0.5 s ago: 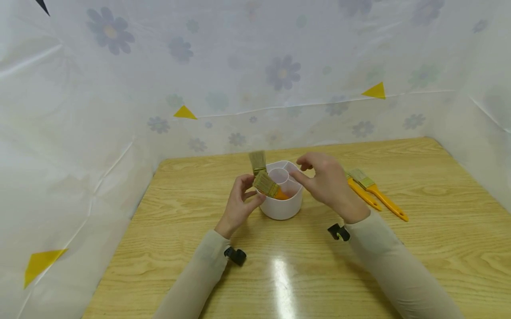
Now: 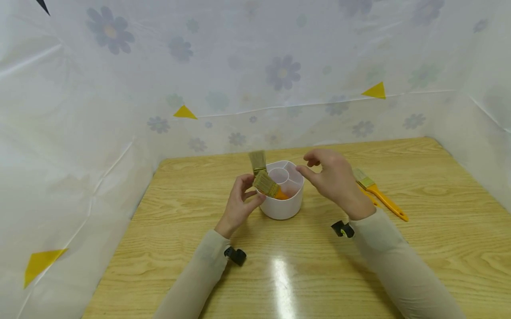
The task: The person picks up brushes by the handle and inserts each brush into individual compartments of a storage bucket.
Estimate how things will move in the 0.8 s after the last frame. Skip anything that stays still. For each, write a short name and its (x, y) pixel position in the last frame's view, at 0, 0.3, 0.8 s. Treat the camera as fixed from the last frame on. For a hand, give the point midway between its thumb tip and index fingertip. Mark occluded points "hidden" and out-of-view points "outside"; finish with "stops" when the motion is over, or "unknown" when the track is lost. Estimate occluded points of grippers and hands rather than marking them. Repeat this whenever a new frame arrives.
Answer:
right hand: (302, 166) (306, 164) (312, 159)

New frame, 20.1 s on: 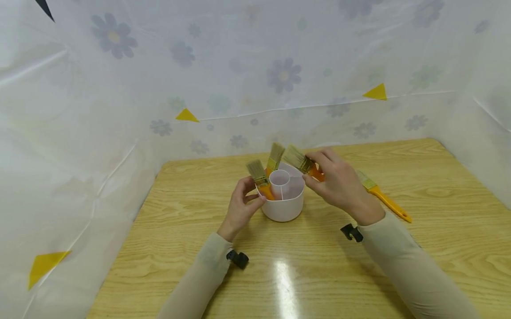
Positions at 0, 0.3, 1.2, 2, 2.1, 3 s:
orange-handled paintbrush: (315, 173) (314, 172) (309, 169) (302, 166) (301, 166) (294, 159)
right hand: (307, 168) (306, 167) (301, 165) (295, 161) (295, 161) (288, 154)

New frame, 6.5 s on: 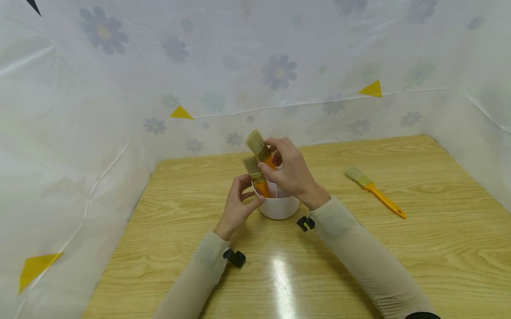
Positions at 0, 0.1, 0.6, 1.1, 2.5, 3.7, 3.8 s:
orange-handled paintbrush: (269, 161) (270, 162) (271, 165) (273, 167) (274, 172) stops
right hand: (265, 153) (265, 154) (266, 157) (268, 161) (270, 166) stops

